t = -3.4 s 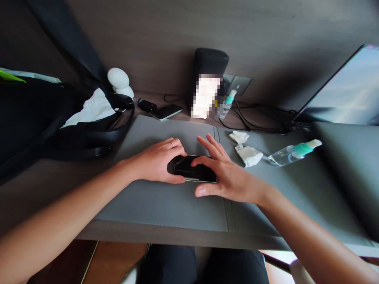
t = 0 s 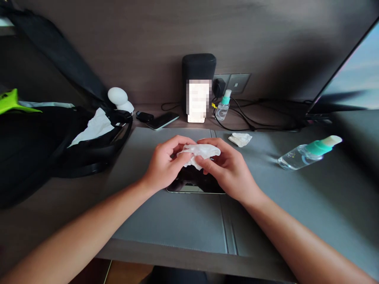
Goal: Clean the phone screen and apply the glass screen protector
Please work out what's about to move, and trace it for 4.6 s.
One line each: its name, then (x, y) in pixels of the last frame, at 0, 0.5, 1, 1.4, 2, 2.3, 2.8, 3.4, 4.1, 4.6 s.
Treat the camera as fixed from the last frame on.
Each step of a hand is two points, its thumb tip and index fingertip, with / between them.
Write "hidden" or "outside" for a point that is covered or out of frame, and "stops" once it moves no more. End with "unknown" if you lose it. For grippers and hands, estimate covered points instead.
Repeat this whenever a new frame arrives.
folded white tissue: (200, 154) (207, 154) (204, 158) (198, 153) (195, 150) (195, 150) (201, 155) (198, 165) (214, 171) (195, 179)
left hand: (191, 152)/(196, 148) (193, 153)/(200, 144) (192, 151)/(198, 149) (196, 148)/(196, 148) (199, 156)/(196, 150) (197, 155)/(194, 152) (200, 161)/(197, 156) (174, 195)/(179, 163) (174, 190)/(177, 167) (174, 189)/(177, 168)
right hand: (197, 158)/(198, 147) (211, 155)/(207, 147) (203, 158)/(192, 157) (204, 160)/(194, 156) (201, 155)/(203, 153) (198, 156)/(200, 154) (201, 157)/(198, 155) (191, 175)/(178, 173) (191, 177)/(185, 185) (185, 179)/(183, 183)

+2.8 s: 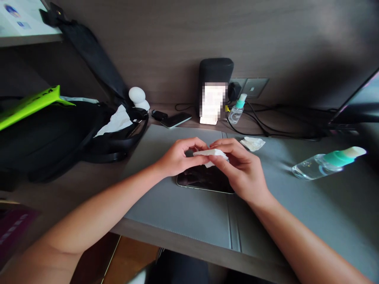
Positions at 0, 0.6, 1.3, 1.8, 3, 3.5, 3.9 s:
folded white tissue: (210, 155) (205, 165) (218, 172) (200, 177) (226, 187) (214, 176) (229, 174)
left hand: (211, 158)/(208, 154) (183, 188)/(189, 159) (183, 184)/(187, 163) (184, 183)/(187, 165) (181, 185)/(188, 166) (183, 184)/(189, 163) (182, 185)/(189, 162)
right hand: (212, 154)/(210, 152) (201, 170)/(190, 168) (201, 173)/(194, 181) (195, 174)/(193, 179) (239, 182)/(239, 190) (216, 183)/(208, 177) (224, 176)/(215, 172)

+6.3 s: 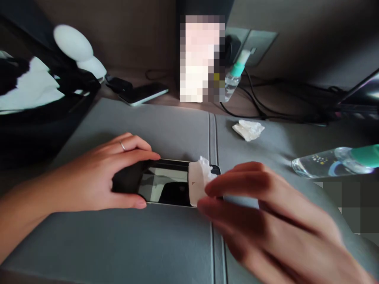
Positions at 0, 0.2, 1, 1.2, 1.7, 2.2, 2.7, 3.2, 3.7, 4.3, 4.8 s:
folded white tissue: (200, 181) (198, 179) (200, 176) (182, 173) (210, 178) (158, 170) (203, 176) (205, 178) (211, 173) (216, 171) (199, 166)
left hand: (143, 192)/(159, 161) (144, 193)/(158, 160) (143, 201)/(155, 161) (143, 201)/(155, 162) (141, 197)/(155, 163) (143, 196)/(150, 168) (142, 195)/(155, 164) (144, 198)/(156, 160) (141, 195)/(156, 159) (140, 195)/(154, 160) (140, 198)/(153, 159)
right hand: (226, 223)/(205, 210) (201, 193)/(192, 188) (197, 195)/(192, 205) (173, 189)/(168, 200) (223, 196)/(207, 204) (159, 188)/(157, 192) (218, 195)/(209, 199) (215, 200)/(207, 190) (217, 189)/(203, 189) (223, 199)/(207, 198) (179, 190)/(165, 191)

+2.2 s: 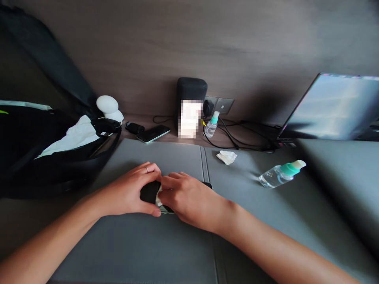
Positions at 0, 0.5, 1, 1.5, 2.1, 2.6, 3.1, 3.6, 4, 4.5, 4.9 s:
folded white tissue: (160, 196) (202, 198) (203, 199) (206, 196) (209, 193) (190, 190) (200, 193) (210, 196) (192, 195) (203, 191) (204, 190)
left hand: (159, 210)/(163, 188) (157, 211)/(166, 185) (161, 211)/(166, 182) (158, 209)/(167, 181) (157, 210)/(165, 182) (158, 211)/(165, 181) (156, 210)/(164, 184) (158, 205)/(164, 184) (156, 205)/(163, 182) (157, 202)/(164, 183) (156, 206)/(164, 183)
right hand: (172, 201)/(170, 205) (211, 200)/(206, 206) (209, 202)/(204, 197) (210, 197)/(201, 199) (214, 202)/(204, 205) (186, 199)/(177, 202) (206, 200)/(198, 204) (220, 199)/(215, 209) (194, 203)/(188, 207) (203, 197)/(197, 201) (210, 195)/(203, 199)

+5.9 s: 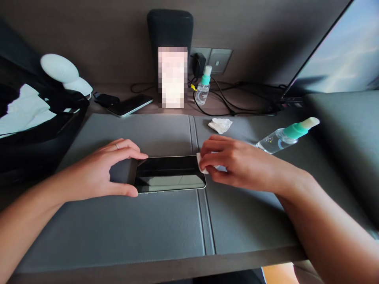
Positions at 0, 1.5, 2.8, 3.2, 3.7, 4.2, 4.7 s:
folded white tissue: (203, 163) (212, 139) stops
clear glass screen protector: (170, 174) (170, 174) (170, 174) (170, 174) (174, 169) (173, 172) (161, 134)
left hand: (137, 187)/(145, 159) (137, 190)/(140, 159) (137, 188)/(137, 162) (138, 189)/(137, 161) (138, 187)/(141, 159) (134, 184)/(139, 164) (80, 129)/(125, 125)
right hand: (206, 168)/(204, 175) (120, 211)/(137, 162) (117, 212)/(135, 160) (118, 216)/(134, 161) (204, 159)/(203, 160) (204, 157)/(207, 162) (202, 123)/(198, 129)

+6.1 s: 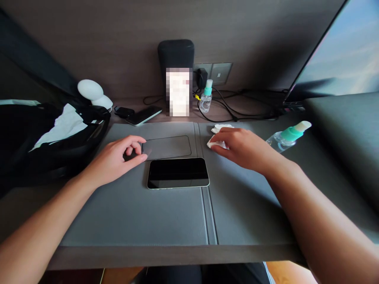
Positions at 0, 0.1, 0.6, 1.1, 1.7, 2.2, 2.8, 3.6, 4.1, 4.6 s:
folded white tissue: (217, 143) (214, 145) (188, 165) (184, 158) (185, 155) (199, 167) (157, 174) (168, 172) (148, 175) (165, 173)
left hand: (144, 155)/(144, 144) (143, 153)/(143, 146) (145, 156)/(147, 153) (144, 156)/(147, 154) (144, 156)/(148, 154) (144, 156)/(148, 154) (141, 151)/(146, 150) (143, 150)/(149, 150) (139, 148)/(146, 149) (140, 147)/(149, 148)
right hand: (211, 145)/(210, 145) (208, 148)/(205, 146) (191, 172)/(188, 178) (189, 162)/(182, 163) (189, 165)/(181, 165) (204, 173)/(203, 181) (156, 206)/(150, 185) (170, 203)/(163, 189) (152, 202)/(141, 188) (162, 189)/(164, 191)

